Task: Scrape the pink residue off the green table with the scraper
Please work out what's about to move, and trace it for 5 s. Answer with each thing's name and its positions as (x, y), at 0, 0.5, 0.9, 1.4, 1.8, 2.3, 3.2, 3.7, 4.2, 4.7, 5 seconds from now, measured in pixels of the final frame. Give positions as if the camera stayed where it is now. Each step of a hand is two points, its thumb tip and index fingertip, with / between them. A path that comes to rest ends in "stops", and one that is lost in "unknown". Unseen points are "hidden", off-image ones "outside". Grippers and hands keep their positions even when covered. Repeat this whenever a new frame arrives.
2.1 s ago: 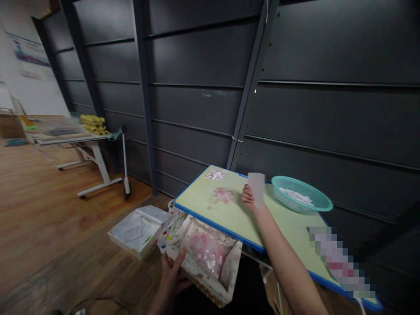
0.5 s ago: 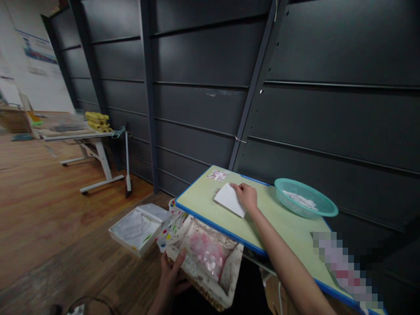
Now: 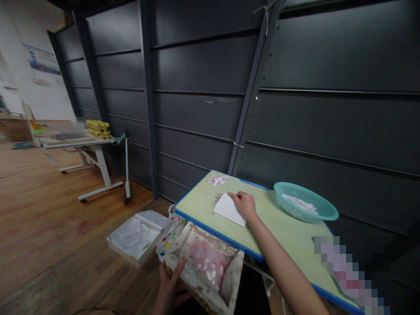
white plastic scraper: (229, 209) (229, 211) (228, 212) (225, 221) (223, 209) (225, 207) (236, 205) (230, 208) (230, 209) (234, 211) (230, 212)
right hand: (230, 192)/(234, 201) (229, 193)/(234, 202) (227, 195)/(232, 203) (221, 200)/(229, 209) (225, 194)/(229, 202) (227, 192)/(231, 202) (237, 189)/(241, 198) (232, 191)/(236, 200) (230, 193)/(236, 202) stops

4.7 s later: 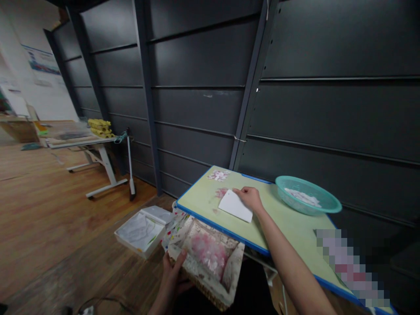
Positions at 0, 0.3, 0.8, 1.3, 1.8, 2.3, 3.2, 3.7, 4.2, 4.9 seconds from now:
white plastic scraper: (235, 206) (231, 206) (233, 206) (234, 209) (226, 213) (234, 210) (224, 213) (227, 203) (221, 202) (241, 200)
right hand: (233, 189)/(239, 198) (231, 189)/(237, 198) (232, 190)/(237, 199) (230, 192)/(237, 200) (224, 195)/(232, 203) (229, 193)/(237, 202) (223, 194)/(231, 203) (228, 187)/(233, 196) (221, 186)/(226, 194) (242, 184)/(248, 194)

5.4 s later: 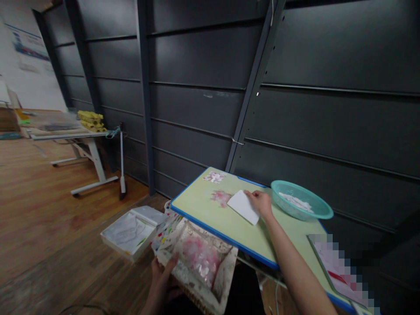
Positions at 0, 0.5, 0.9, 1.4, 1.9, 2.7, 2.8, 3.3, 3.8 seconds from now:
white plastic scraper: (243, 207) (241, 209) (243, 209) (237, 212) (228, 210) (220, 218) (228, 207) (238, 205) (238, 207)
right hand: (245, 190)/(249, 200) (241, 192)/(247, 202) (242, 191)/(248, 202) (237, 195)/(243, 204) (230, 194)/(234, 203) (222, 197)/(227, 207) (231, 191)/(235, 200) (239, 189)/(244, 199) (239, 191)/(244, 200)

